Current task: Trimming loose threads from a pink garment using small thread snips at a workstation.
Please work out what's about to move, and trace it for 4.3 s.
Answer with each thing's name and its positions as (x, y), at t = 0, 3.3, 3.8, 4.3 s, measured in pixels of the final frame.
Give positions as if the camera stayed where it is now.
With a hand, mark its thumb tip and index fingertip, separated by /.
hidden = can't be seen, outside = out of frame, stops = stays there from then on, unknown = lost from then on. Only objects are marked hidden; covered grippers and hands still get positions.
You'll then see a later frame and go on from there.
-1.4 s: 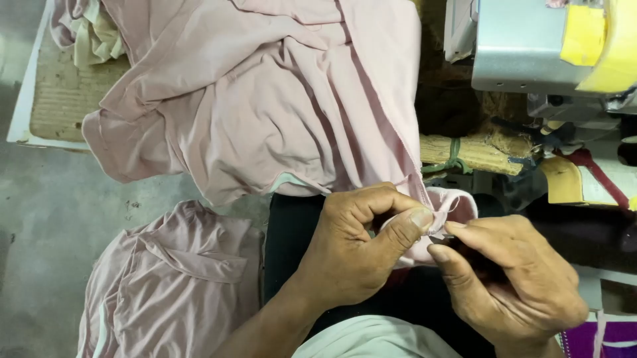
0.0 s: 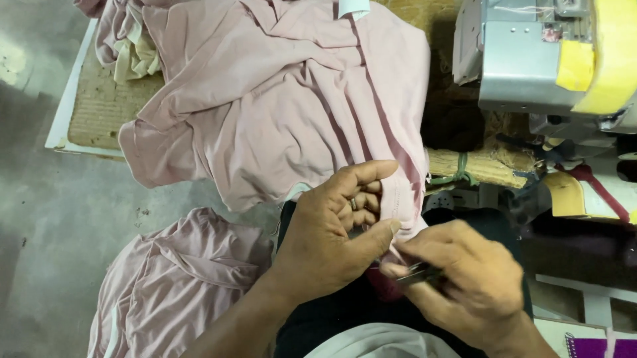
pink garment with white label: (294, 109) (289, 122) (288, 117) (293, 117)
left hand: (396, 223)/(396, 167) (417, 241)/(441, 242) (405, 183)/(409, 190) (394, 180)/(400, 185)

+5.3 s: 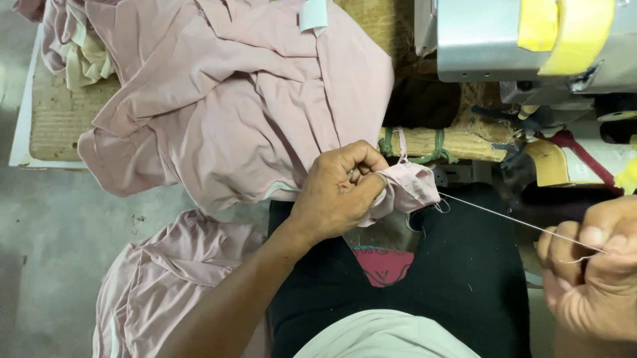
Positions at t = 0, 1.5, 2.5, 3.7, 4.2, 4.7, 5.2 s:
black and yellow thread snips: hidden (452, 200) (450, 189) (437, 214) (429, 234) (426, 232) (473, 209)
left hand: (380, 179)/(382, 186) (401, 229)/(406, 222) (371, 213)/(367, 224) (365, 227)/(365, 227) (352, 229)/(345, 243) (326, 210)/(324, 212) (332, 209)/(331, 218)
right hand: (591, 244)/(604, 250) (412, 206)/(404, 204) (401, 198)/(396, 183) (386, 228)/(395, 204) (373, 235)/(385, 223) (375, 242)/(388, 230) (418, 210)/(426, 205)

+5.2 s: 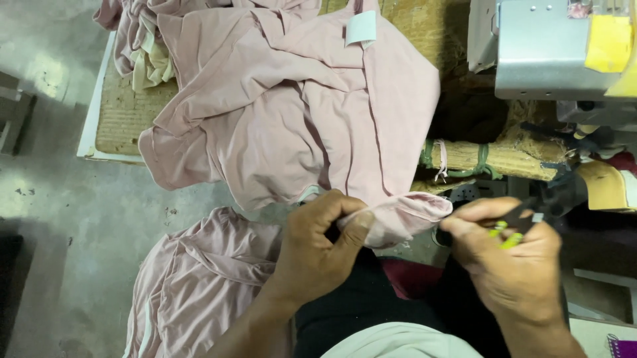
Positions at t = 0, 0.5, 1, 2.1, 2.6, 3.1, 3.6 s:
black and yellow thread snips: (514, 227) (567, 245) (467, 224) (479, 254) (621, 296) hidden hidden
long pale pink thread: hidden hidden hidden (428, 250) (506, 253) (474, 275) (453, 290)
left hand: (369, 216)/(366, 226) (361, 197)/(362, 220) (377, 208)/(383, 222) (386, 209)/(387, 225) (364, 202)/(361, 220) (309, 200)/(315, 218) (327, 243)/(305, 260)
right hand: (454, 223)/(462, 219) (511, 237)/(509, 228) (431, 223)/(426, 231) (449, 263)/(457, 280) outside/(631, 283) unknown

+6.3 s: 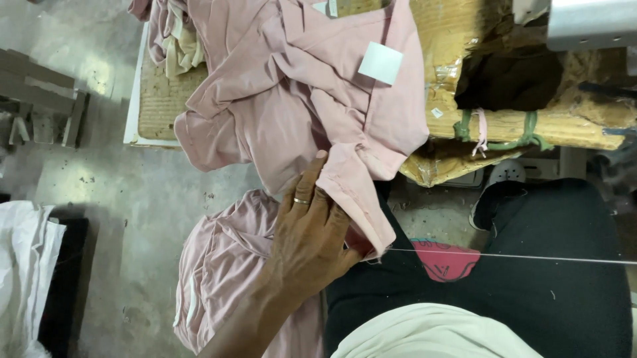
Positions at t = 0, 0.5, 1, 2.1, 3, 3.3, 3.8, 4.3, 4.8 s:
pink garment with white label: (309, 104) (309, 101) (308, 92) (299, 82) (305, 87) (305, 91) (305, 90) (308, 90) (298, 86)
black and yellow thread snips: hidden hidden hidden (484, 166) (476, 170) (480, 173) (472, 193) (475, 169) (478, 190)
left hand: (380, 243)/(349, 177) (363, 232)/(344, 171) (393, 206)/(351, 132) (417, 162)/(412, 60) (410, 165)/(406, 162) (376, 154)/(369, 156) (402, 178)/(388, 187) (367, 184)/(362, 186) (372, 189)/(372, 198)

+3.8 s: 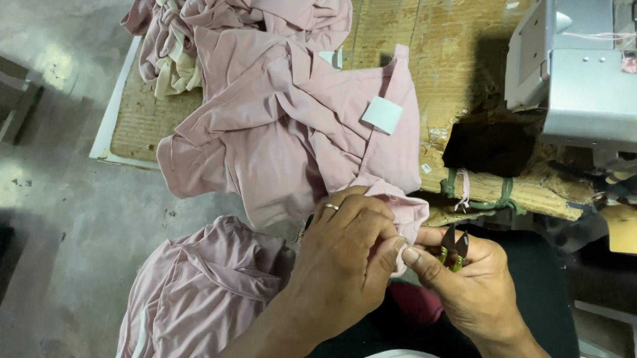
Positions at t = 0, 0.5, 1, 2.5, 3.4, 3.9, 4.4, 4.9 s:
black and yellow thread snips: (453, 249) (458, 227) (461, 248) (455, 261) (458, 277) (463, 263) (451, 288) (449, 298)
left hand: (398, 237)/(385, 244) (369, 244)/(361, 243) (373, 249)/(373, 259) (361, 260)/(358, 276) (333, 263)/(326, 269) (364, 269)/(364, 286) (357, 276)/(363, 281) (341, 287)/(337, 291)
right hand: (410, 255)/(411, 237) (412, 239)/(409, 221) (403, 259)/(405, 228) (395, 267)/(402, 238) (395, 271)/(407, 253) (409, 278)/(413, 251) (391, 274)/(402, 258) (393, 286)/(400, 274)

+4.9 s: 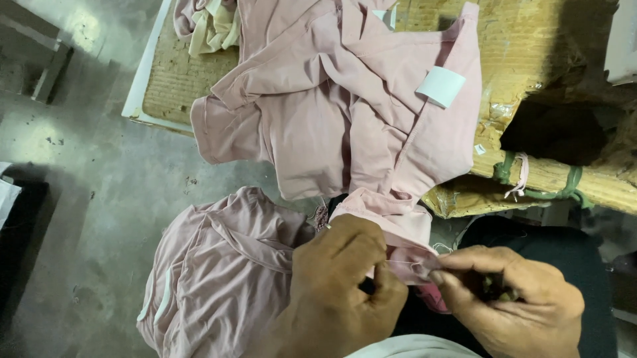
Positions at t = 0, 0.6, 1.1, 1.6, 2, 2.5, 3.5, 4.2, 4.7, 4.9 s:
black and yellow thread snips: (498, 288) (506, 257) (500, 261) (500, 271) (493, 283) (497, 272) (421, 314) (459, 317) hidden hidden
long pale pink thread: (400, 263) (402, 246) hidden hidden hidden (389, 260) hidden (409, 274) (495, 323) (528, 304)
left hand: (383, 266)/(381, 270) (376, 239)/(378, 251) (343, 231)/(340, 226) (410, 273)/(409, 278) (399, 267)/(397, 286) (364, 266)/(367, 271) (399, 243)/(402, 214) (391, 259)/(364, 191) (393, 259)/(368, 187) (402, 259)/(372, 181)
right hand: (434, 270)/(443, 259) (445, 267)/(453, 246) (441, 274)/(450, 251) (434, 279)/(445, 245) (426, 276)/(440, 253) (430, 274)/(439, 252) (391, 294)/(379, 285) (410, 290)/(403, 284) (590, 322)/(628, 347) (624, 308)/(609, 330)

